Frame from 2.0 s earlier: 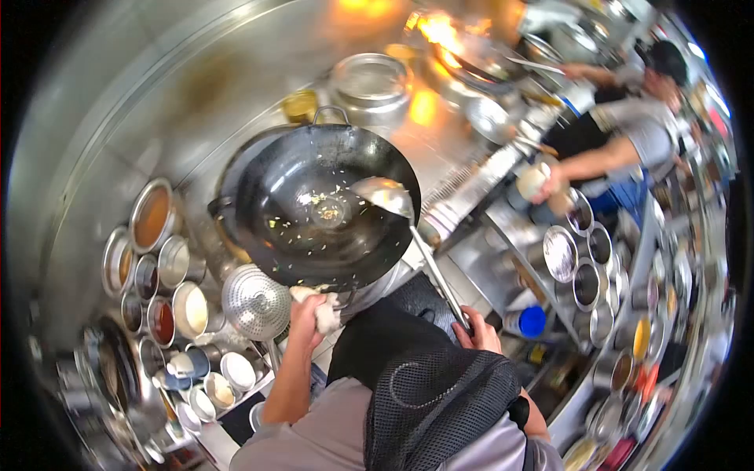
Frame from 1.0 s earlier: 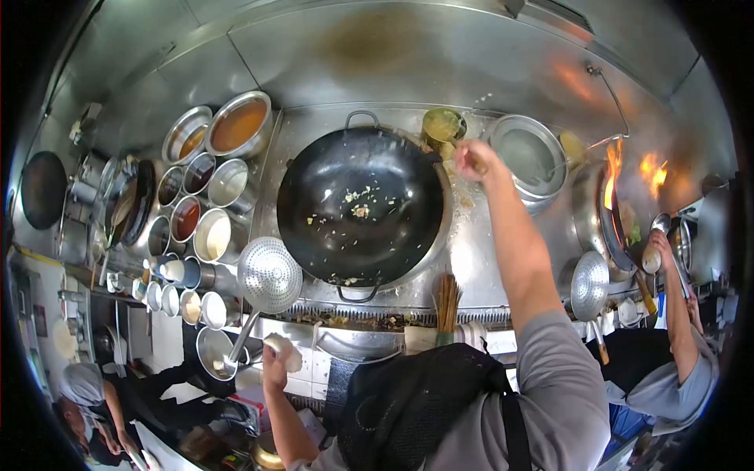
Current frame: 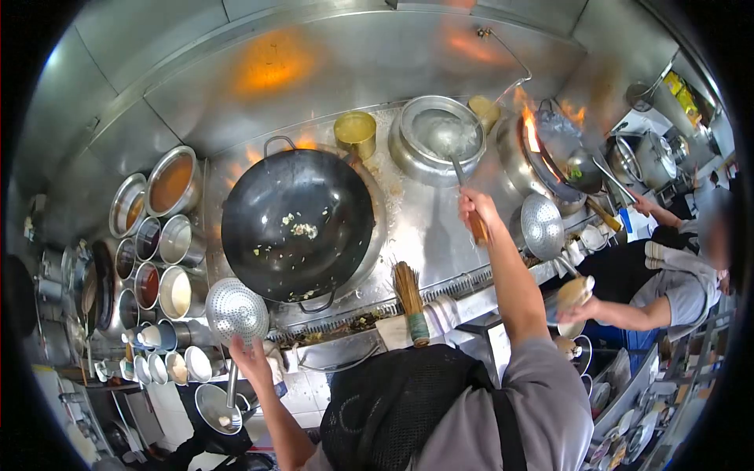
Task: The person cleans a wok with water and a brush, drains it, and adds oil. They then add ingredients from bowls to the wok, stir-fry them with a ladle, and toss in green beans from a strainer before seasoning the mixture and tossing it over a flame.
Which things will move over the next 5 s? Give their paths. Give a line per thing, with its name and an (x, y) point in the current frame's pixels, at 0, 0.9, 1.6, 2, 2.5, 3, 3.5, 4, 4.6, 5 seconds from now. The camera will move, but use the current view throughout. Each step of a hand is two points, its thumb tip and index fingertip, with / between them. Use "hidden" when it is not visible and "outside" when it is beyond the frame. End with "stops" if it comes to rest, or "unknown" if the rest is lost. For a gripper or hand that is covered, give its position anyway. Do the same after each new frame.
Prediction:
steel ladle with wooden grip: (458, 173) (480, 168) (465, 172) (395, 207) (363, 258) (415, 191) (460, 164) (436, 200) (468, 164) (459, 177)
perforated steel strainer: (237, 314) (237, 314) (223, 320) (283, 235) (249, 208) (198, 283) (237, 309) stops
left hand: (256, 335)/(235, 330) (241, 337)/(230, 330) (260, 402)/(257, 400) (289, 304)/(283, 304) (276, 285)/(255, 273) (251, 354)/(238, 346) (251, 365)/(252, 364) (306, 214)/(300, 204) (311, 206)/(309, 198) (438, 166)/(422, 151)
right hand: (461, 186)/(464, 192) (478, 193)/(482, 172) (482, 183)/(481, 187) (417, 230)/(410, 218) (401, 281)/(384, 257) (431, 235)/(433, 210) (460, 171)/(462, 175) (463, 231)/(454, 215) (466, 179)/(468, 174) (459, 214)/(455, 203)

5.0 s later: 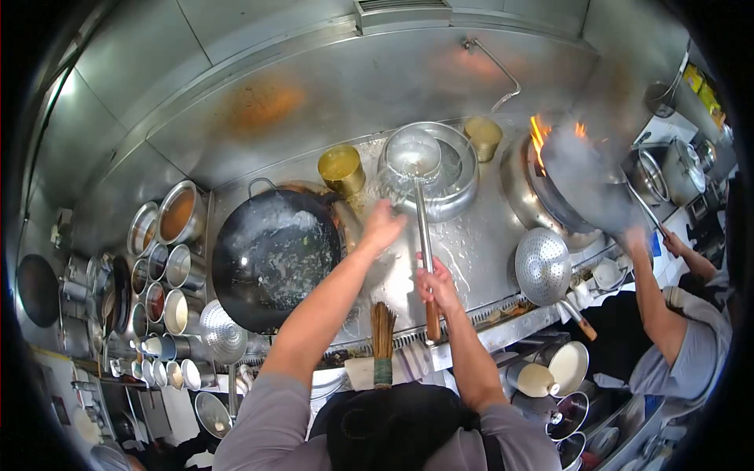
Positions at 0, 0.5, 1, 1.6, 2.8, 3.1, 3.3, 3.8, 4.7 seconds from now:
steel ladle with wooden grip: (423, 226) (411, 203) (430, 201) (384, 183) (278, 309) (228, 342) (218, 336) (214, 321) (194, 323)
bamboo wok brush: (383, 343) (383, 343) (383, 343) (383, 343) (383, 343) (383, 343) (383, 343) (383, 343) (296, 273)
left hand: (400, 214)/(387, 197) (415, 167)/(410, 178) (329, 255)/(329, 262) (285, 320)/(284, 320) (310, 374)/(278, 351) (252, 380)/(232, 370) (209, 379)/(199, 373) (192, 361)/(184, 352) (168, 340)/(176, 341)
right hand: (419, 268)/(418, 254) (415, 242)/(419, 233) (436, 209)/(431, 212) (384, 198)/(388, 199) (283, 311)/(284, 315) (249, 352)/(253, 337) (190, 448)/(173, 405) (134, 449)/(131, 413) (288, 315)/(303, 285)

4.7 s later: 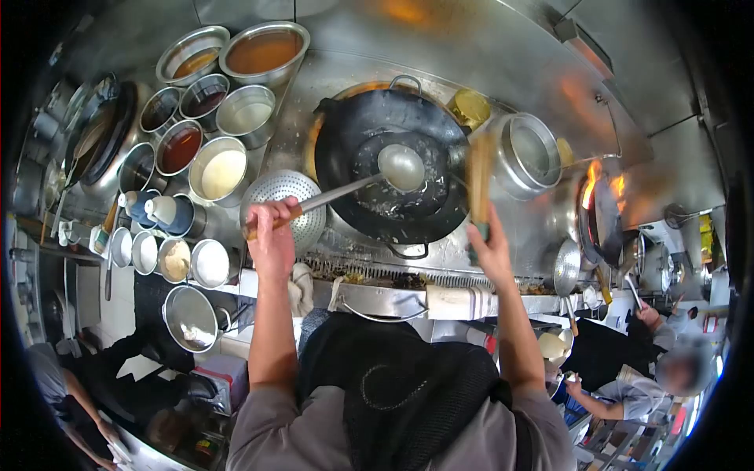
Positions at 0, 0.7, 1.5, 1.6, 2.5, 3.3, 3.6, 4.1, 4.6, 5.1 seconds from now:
steel ladle with wooden grip: (338, 193) (325, 191) (324, 198) (322, 198) (326, 204) (351, 203) (362, 225) (370, 218) stops
bamboo wok brush: (479, 188) (411, 177) (419, 136) (403, 142) (395, 163) (450, 141) (357, 204) (407, 157) (465, 140) (434, 173)
left hand: (260, 206)/(272, 212) (297, 218)/(291, 228) (250, 223)/(255, 231) (250, 223)/(254, 232) (269, 241)/(270, 241) (310, 258)/(308, 245) (330, 267)/(345, 281) (338, 266)/(344, 276) (338, 267)/(351, 279) (345, 261)/(365, 273)
right hand: (467, 226)/(482, 203) (413, 194)/(418, 177) (425, 168)/(432, 142) (416, 176)/(424, 148) (417, 185)/(421, 159) (446, 177)/(457, 152) (395, 223)/(392, 190) (429, 183)/(434, 153) (462, 178)/(474, 155) (447, 200)/(461, 172)

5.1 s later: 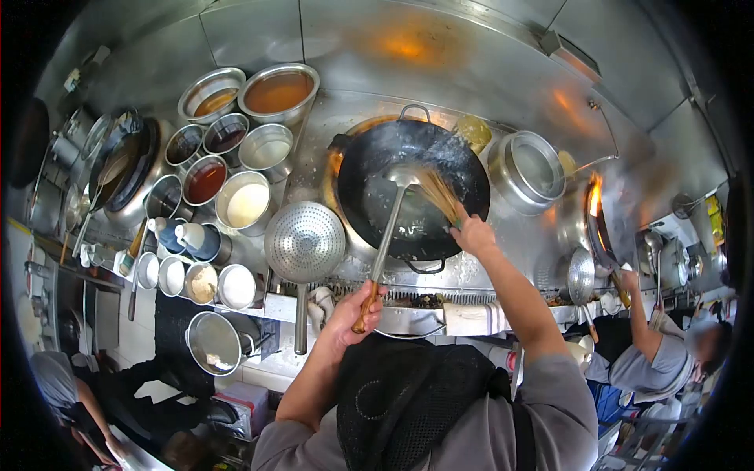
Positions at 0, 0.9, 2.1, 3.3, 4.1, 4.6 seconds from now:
steel ladle with wooden grip: (386, 239) (373, 238) (379, 243) (388, 221) (390, 251) (377, 250)
bamboo wok brush: (442, 197) (469, 151) (442, 196) (499, 149) (448, 199) (440, 203)
left hand: (364, 279)/(383, 290) (339, 278)/(349, 283) (353, 303)/(344, 293) (343, 293)/(335, 283) (365, 309)/(361, 306) (352, 312)/(340, 299)
right hand: (455, 220)/(466, 193) (472, 180)/(484, 156) (449, 211)/(451, 187) (511, 200)/(511, 162) (464, 234)/(470, 202) (450, 215)/(452, 193)

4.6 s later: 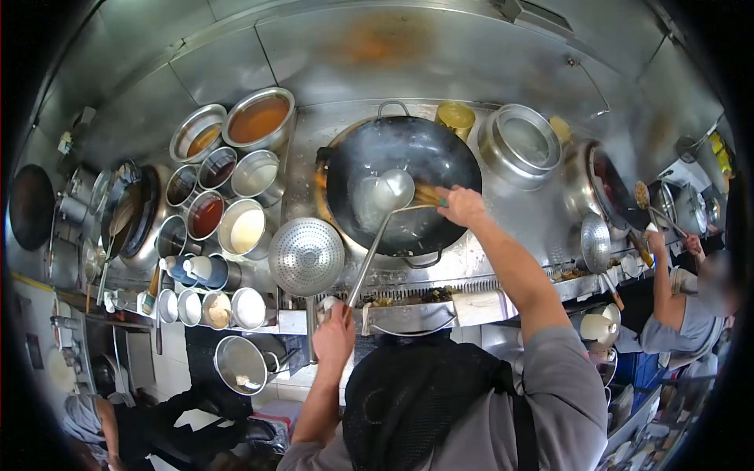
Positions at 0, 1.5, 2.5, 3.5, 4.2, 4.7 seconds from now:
steel ladle with wooden grip: (371, 253) (386, 217) (463, 224) (533, 301) (473, 222) (473, 222)
white cloth: (326, 307) (326, 307) (326, 307) (326, 307) (331, 315) (349, 310)
bamboo wok brush: (428, 195) (493, 87) (647, 79) (546, 224) (393, 207) (380, 174)
left hand: (355, 317)/(342, 306) (349, 297)/(341, 279) (390, 313)/(382, 292) (495, 333)/(484, 323) (325, 321)/(320, 325) (352, 306)/(341, 293)
right hand: (440, 206)/(439, 183) (520, 163)/(533, 116) (622, 148)/(635, 112) (563, 254)/(571, 230) (408, 221)/(414, 201) (392, 192)/(400, 177)

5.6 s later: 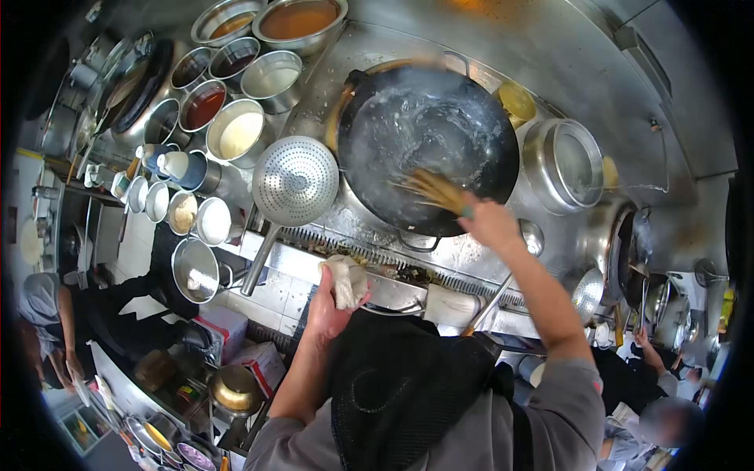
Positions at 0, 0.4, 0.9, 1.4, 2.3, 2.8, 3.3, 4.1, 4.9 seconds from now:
white cloth: (346, 281) (357, 279) (371, 277) (399, 243) (390, 235) (390, 237) (388, 245) (397, 236) (384, 233)
bamboo wok brush: (441, 193) (393, 133) (464, 155) (479, 144) (417, 130) (393, 120) (410, 191) (404, 190) (396, 203)
left hand: (320, 263)/(349, 258) (329, 262)/(357, 258) (351, 258)/(377, 256) (410, 237)/(401, 228) (395, 223)/(390, 221) (399, 225)/(389, 222) (397, 234)/(382, 228) (406, 225)/(403, 221) (400, 229)/(386, 221)
right hand: (462, 213)/(469, 185) (404, 159)/(413, 147) (472, 180)/(481, 163) (483, 176)/(495, 155) (427, 159)/(440, 148) (391, 135)/(393, 142) (431, 206)/(436, 189) (428, 212)/(432, 186) (422, 227)/(426, 205)

